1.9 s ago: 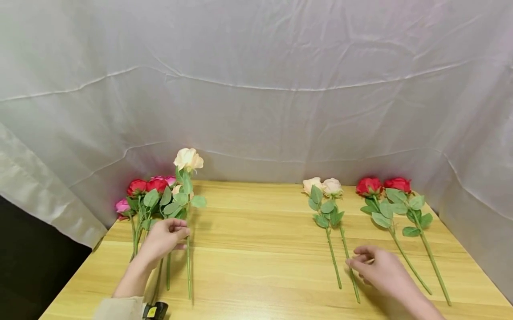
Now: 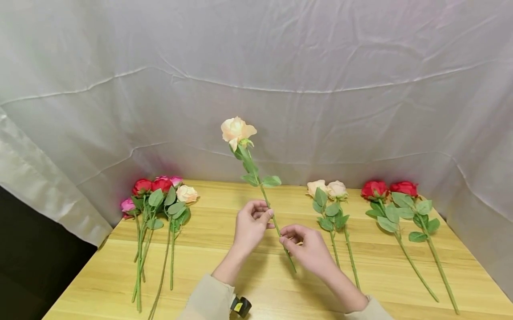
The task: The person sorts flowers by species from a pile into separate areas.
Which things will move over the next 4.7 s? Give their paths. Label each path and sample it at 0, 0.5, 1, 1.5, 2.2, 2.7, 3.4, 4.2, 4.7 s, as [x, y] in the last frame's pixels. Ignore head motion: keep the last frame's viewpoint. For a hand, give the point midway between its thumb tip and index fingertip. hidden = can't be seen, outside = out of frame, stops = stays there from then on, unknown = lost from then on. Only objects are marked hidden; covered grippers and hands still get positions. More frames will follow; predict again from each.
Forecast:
cream rose with long stem: [257, 178] [260, 180] [270, 181] [301, 188] [320, 216] [320, 221] stops
cream rose with shorter stem: [176, 222] [176, 222] [176, 222] [176, 222] [176, 222] [176, 222] [178, 223] [183, 221] [189, 210]
left hand: [272, 208] [276, 209] [266, 209] [224, 207] [173, 227] [180, 237] [171, 244] [172, 241] [185, 228]
right hand: [282, 236] [285, 239] [297, 241] [326, 248] [350, 265] [348, 268] [346, 273] [345, 271] [343, 255]

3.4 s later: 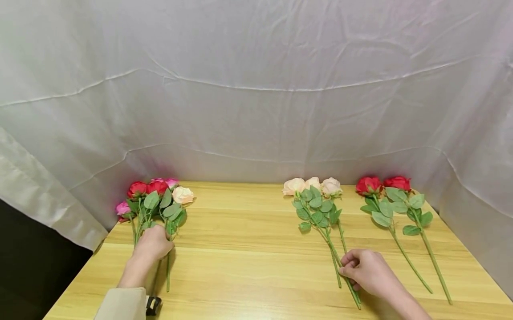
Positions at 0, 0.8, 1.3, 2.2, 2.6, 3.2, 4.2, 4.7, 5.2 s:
cream rose with shorter stem: [172, 223] [176, 221] [183, 210] [220, 179] [243, 177] [257, 182] [272, 178] [305, 179] [325, 197]
left hand: [167, 246] [168, 242] [181, 229] [232, 203] [252, 201] [265, 207] [271, 208] [240, 203] [192, 209]
right hand: [342, 269] [341, 267] [339, 251] [294, 223] [279, 226] [274, 238] [287, 236] [319, 236] [342, 247]

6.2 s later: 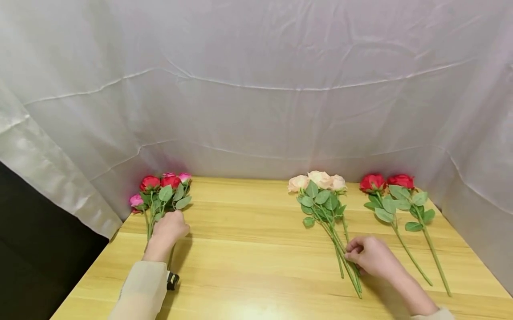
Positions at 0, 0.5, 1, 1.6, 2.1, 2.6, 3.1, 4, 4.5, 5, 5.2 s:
pink rosebud with long stem: [178, 206] [178, 206] [178, 208] [182, 207] [194, 200] [220, 192] [243, 190] [252, 193] [263, 188] [274, 202] [271, 211]
left hand: [183, 229] [181, 227] [178, 227] [180, 229] [198, 214] [227, 206] [254, 206] [265, 208] [251, 198] [203, 192] [188, 197]
right hand: [347, 255] [348, 255] [348, 256] [348, 247] [335, 222] [305, 217] [279, 229] [277, 235] [285, 235] [291, 247] [291, 251]

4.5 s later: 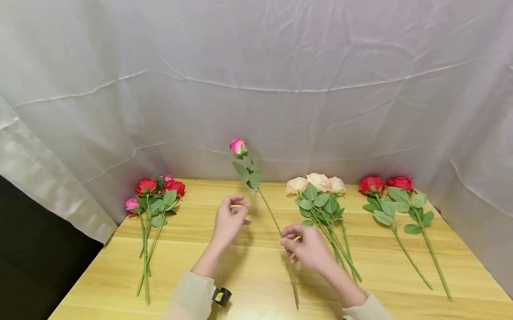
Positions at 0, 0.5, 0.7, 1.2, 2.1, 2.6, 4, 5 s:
pink rosebud with long stem: [260, 191] [271, 205] [269, 214] [267, 215] [262, 217] stops
red rose: [164, 213] [164, 213] [164, 213] [164, 213] [172, 212] [171, 207] [249, 180] [257, 182]
left hand: [249, 201] [199, 195] [184, 200] [167, 221] [162, 229] [165, 226] [256, 197] [268, 199]
right hand: [283, 239] [290, 251] [290, 254] [284, 255] [279, 257] [283, 248] [271, 227] [280, 229]

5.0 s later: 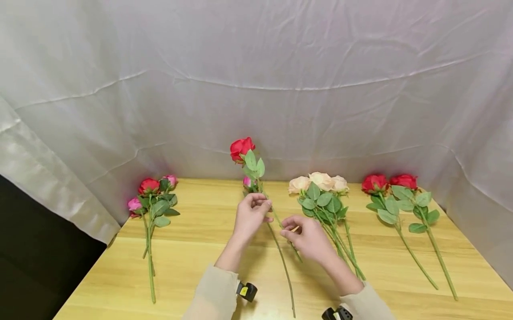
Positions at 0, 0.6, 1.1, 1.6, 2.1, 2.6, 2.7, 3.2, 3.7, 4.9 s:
red rose: [259, 181] [299, 171] [342, 176] [380, 191] [401, 205] [407, 209] stops
red rose: [151, 219] [151, 219] [151, 219] [151, 219] [151, 219] [149, 215] [149, 213] [149, 211] [149, 207] [173, 175]
left hand: [270, 199] [250, 199] [209, 199] [170, 207] [155, 230] [151, 233] [152, 233] [150, 230] [150, 225] [188, 198]
right hand: [282, 229] [314, 225] [353, 230] [395, 245] [420, 253] [422, 252] [422, 253] [419, 255] [419, 253] [383, 207]

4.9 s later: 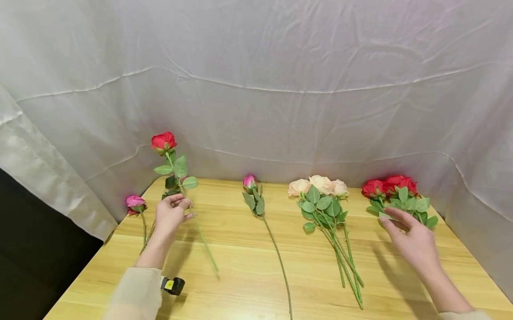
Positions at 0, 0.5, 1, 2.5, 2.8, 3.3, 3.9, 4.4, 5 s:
red rose: [177, 179] [200, 172] [225, 167] [257, 171] [255, 171] [263, 173] [298, 172] [335, 177] [385, 192]
left hand: [188, 198] [212, 193] [237, 190] [269, 193] [270, 195] [268, 196] [228, 195] [189, 196] [167, 217]
right hand: [383, 212] [350, 206] [321, 206] [283, 223] [286, 224] [297, 227] [328, 228] [363, 236] [411, 251]

